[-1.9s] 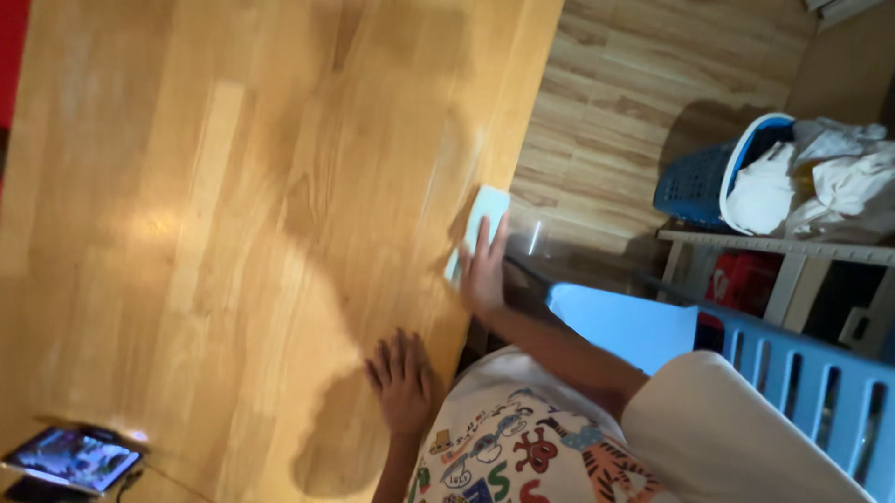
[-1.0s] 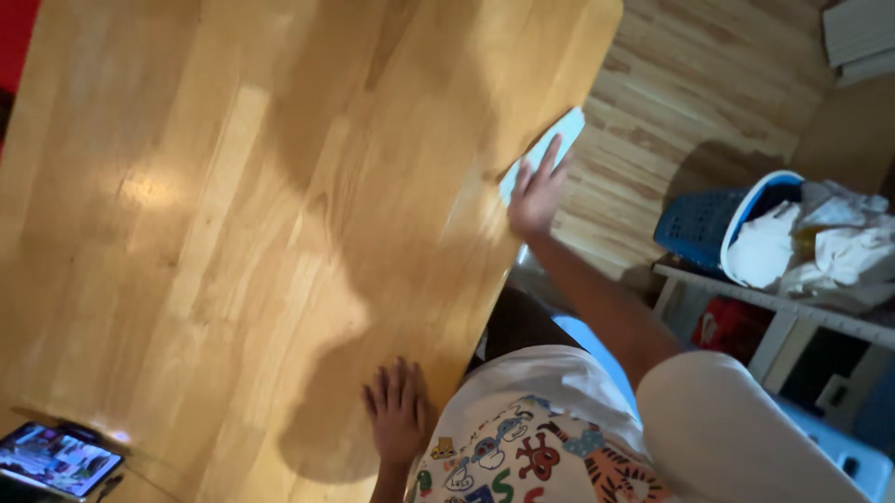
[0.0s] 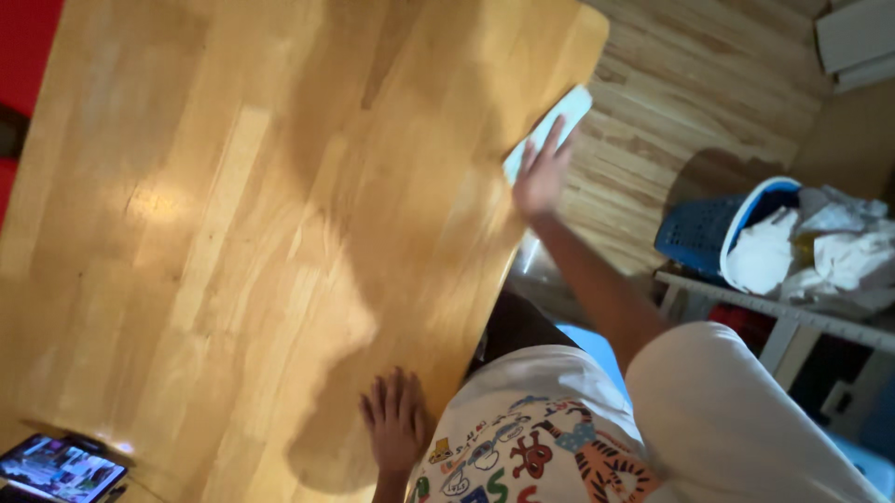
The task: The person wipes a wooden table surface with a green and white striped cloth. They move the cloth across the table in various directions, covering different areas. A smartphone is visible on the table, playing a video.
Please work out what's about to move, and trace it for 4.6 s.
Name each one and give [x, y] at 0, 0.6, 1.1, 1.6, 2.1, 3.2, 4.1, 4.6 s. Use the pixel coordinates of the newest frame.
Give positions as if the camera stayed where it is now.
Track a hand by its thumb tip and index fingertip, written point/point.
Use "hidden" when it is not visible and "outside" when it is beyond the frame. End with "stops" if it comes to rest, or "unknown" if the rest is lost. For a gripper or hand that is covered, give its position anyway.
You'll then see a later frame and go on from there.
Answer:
green and white striped cloth: [548, 133] [451, 350] [478, 269] [584, 66] [425, 118] [412, 32] outside outside
left hand: [418, 406]/[407, 375] [415, 413]/[402, 382] [414, 392]/[403, 360] [408, 384]/[388, 362] [386, 367]/[354, 364] [354, 265]/[316, 255] [386, 269]/[344, 256] [385, 269]/[347, 256]
right hand: [529, 142]/[566, 117] [429, 379]/[432, 342] [465, 302]/[458, 264] [555, 102]/[560, 46] [422, 162]/[392, 118] [404, 65]/outside outside outside

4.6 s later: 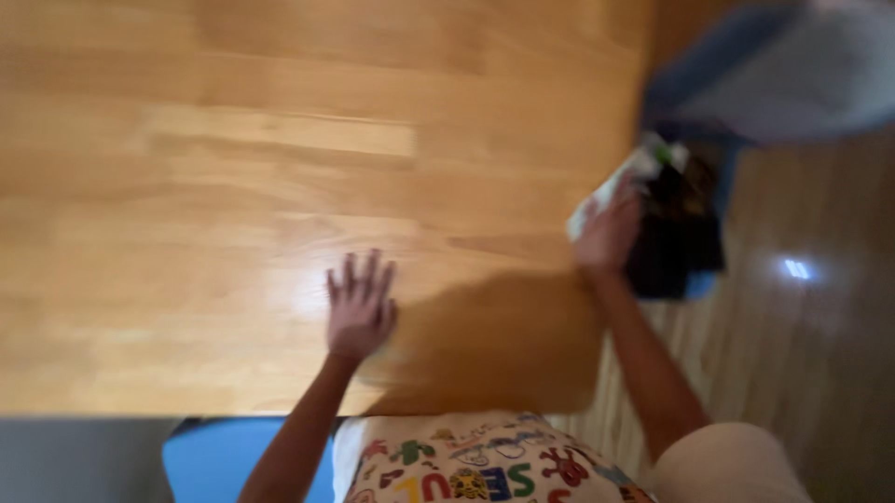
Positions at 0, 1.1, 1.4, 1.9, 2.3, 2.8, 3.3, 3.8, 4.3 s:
green and white striped cloth: [610, 196] [625, 136] [618, 197] [588, 391] [604, 321] [643, 146] [605, 252] [589, 361] [613, 214]
left hand: [392, 301]/[388, 263] [396, 303]/[394, 267] [400, 303]/[399, 267] [403, 300]/[399, 264] [406, 298]/[405, 262] [414, 300]/[413, 262] [417, 272]/[417, 234] [382, 269]/[388, 234] [373, 285]/[380, 248]
right hand: [592, 202]/[629, 179] [623, 125]/[666, 105] [610, 194]/[656, 171] [583, 387]/[618, 371] [596, 319]/[632, 303] [639, 136]/[684, 119] [596, 250]/[641, 239] [577, 359]/[619, 360] [591, 209]/[642, 194]

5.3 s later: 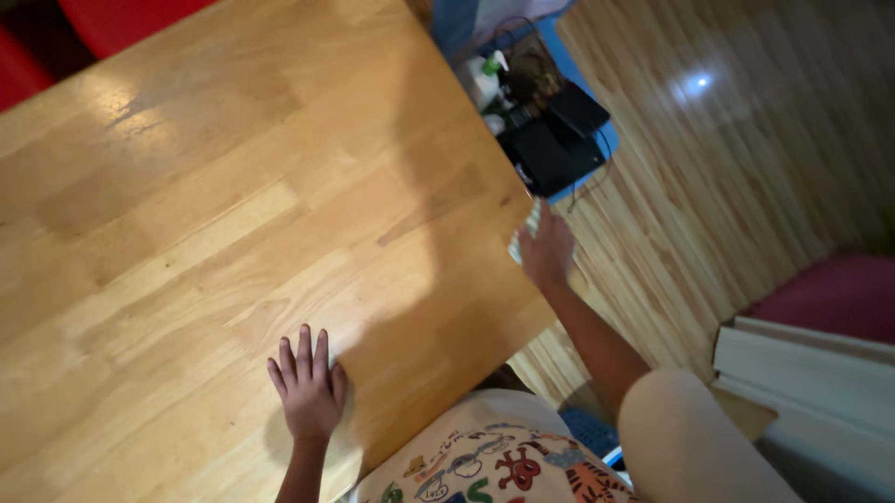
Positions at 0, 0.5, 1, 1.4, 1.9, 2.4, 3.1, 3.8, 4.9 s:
green and white striped cloth: [527, 232] [540, 291] [366, 327] [456, 140] [272, 285] [464, 161] [353, 343] [498, 307] [346, 216]
left hand: [337, 365]/[321, 334] [336, 369]/[319, 336] [331, 371]/[312, 339] [327, 369]/[310, 338] [329, 364]/[295, 340] [323, 361]/[296, 333] [324, 368]/[300, 338] [319, 370]/[295, 340] [322, 379]/[300, 348]
right hand: [521, 230]/[546, 200] [510, 308]/[528, 276] [366, 364]/[342, 328] [432, 165]/[431, 119] [270, 330]/[236, 297] [441, 180]/[443, 138] [345, 387]/[329, 342] [473, 321]/[488, 283] [333, 254]/[317, 203]

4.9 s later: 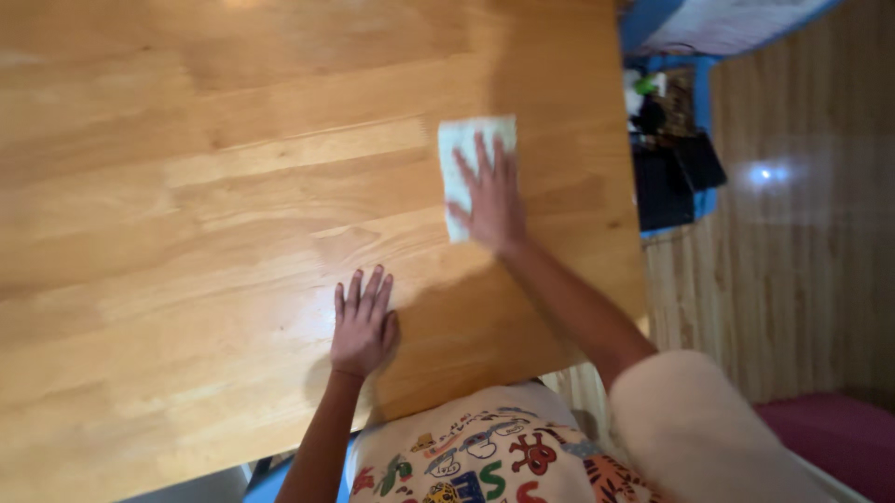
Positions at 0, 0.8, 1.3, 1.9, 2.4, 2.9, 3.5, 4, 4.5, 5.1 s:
green and white striped cloth: [477, 173] [542, 265] [568, 76] [615, 252] [531, 329] [426, 162] [377, 379] [322, 222] [252, 375] [216, 260]
left hand: [392, 314]/[387, 277] [392, 311]/[385, 276] [393, 315]/[389, 279] [390, 308]/[385, 273] [389, 311]/[383, 275] [385, 325]/[378, 288] [397, 348]/[371, 309] [195, 404]/[145, 398] [129, 453]/[80, 457] [120, 467]/[73, 469]
right hand: [447, 204]/[457, 150] [505, 278]/[535, 236] [526, 85]/[572, 39] [588, 255]/[635, 230] [502, 342]/[513, 305] [399, 194]/[393, 141] [367, 410]/[341, 380] [308, 252]/[287, 210] [262, 418]/[222, 389] [216, 293]/[178, 252]

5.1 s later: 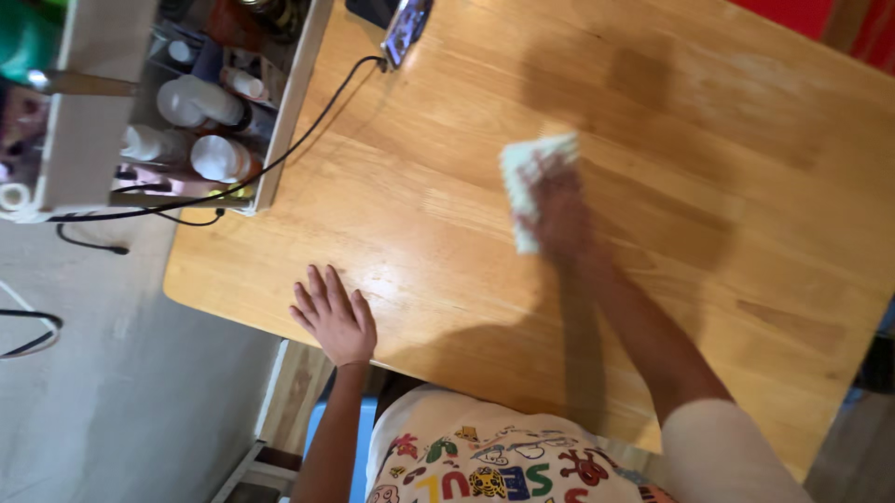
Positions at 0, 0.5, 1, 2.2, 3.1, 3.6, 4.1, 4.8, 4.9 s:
green and white striped cloth: [543, 190] [388, 275] [407, 153] [737, 269] [743, 295] [579, 174] [373, 108] [624, 126] [676, 153]
left hand: [358, 291]/[328, 266] [341, 299]/[301, 276] [338, 294]/[301, 271] [399, 271]/[364, 246] [445, 270]/[421, 238] [394, 258]/[370, 224] [379, 255]/[358, 222] stops
right hand: [515, 213]/[523, 164] [379, 319]/[356, 276] [394, 191]/[383, 141] [696, 259]/[744, 235] [702, 279]/[756, 262] [535, 175]/[574, 137] [332, 124]/[349, 70] [581, 123]/[623, 87] [635, 149]/[681, 118]

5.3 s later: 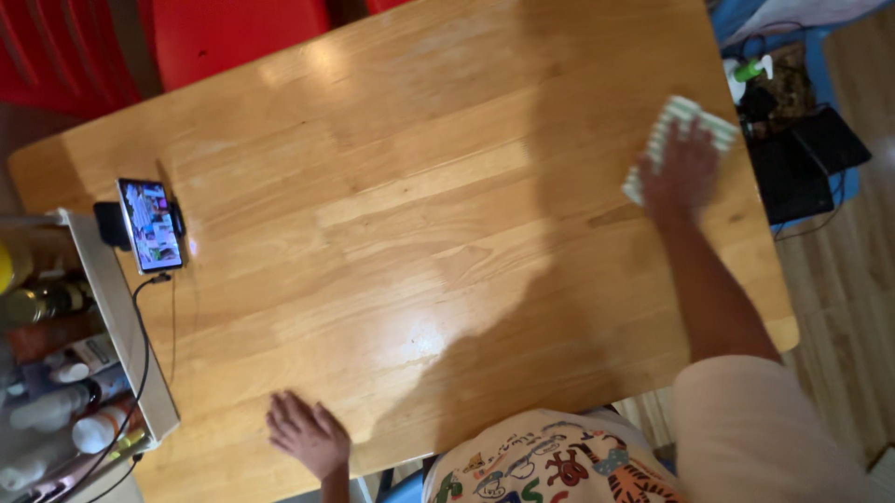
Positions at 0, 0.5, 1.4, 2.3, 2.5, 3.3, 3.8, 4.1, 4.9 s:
green and white striped cloth: [678, 151] [498, 135] [176, 156] [532, 1] outside [705, 174] [736, 315] [608, 350] [361, 401]
left hand: [320, 400]/[288, 386] [363, 322]/[337, 296] [339, 309]/[315, 283] [359, 324]/[341, 296] [363, 330]/[342, 303] [374, 323]/[353, 296] [372, 321]/[350, 294] [361, 319]/[339, 291] [378, 391]/[340, 368]
right hand: [642, 156]/[677, 117] [462, 151]/[483, 104] [162, 191]/[141, 147] [493, 7]/outside outside [669, 181]/[719, 143] [706, 313]/[756, 297] [575, 354]/[598, 320] [371, 328]/[360, 315]

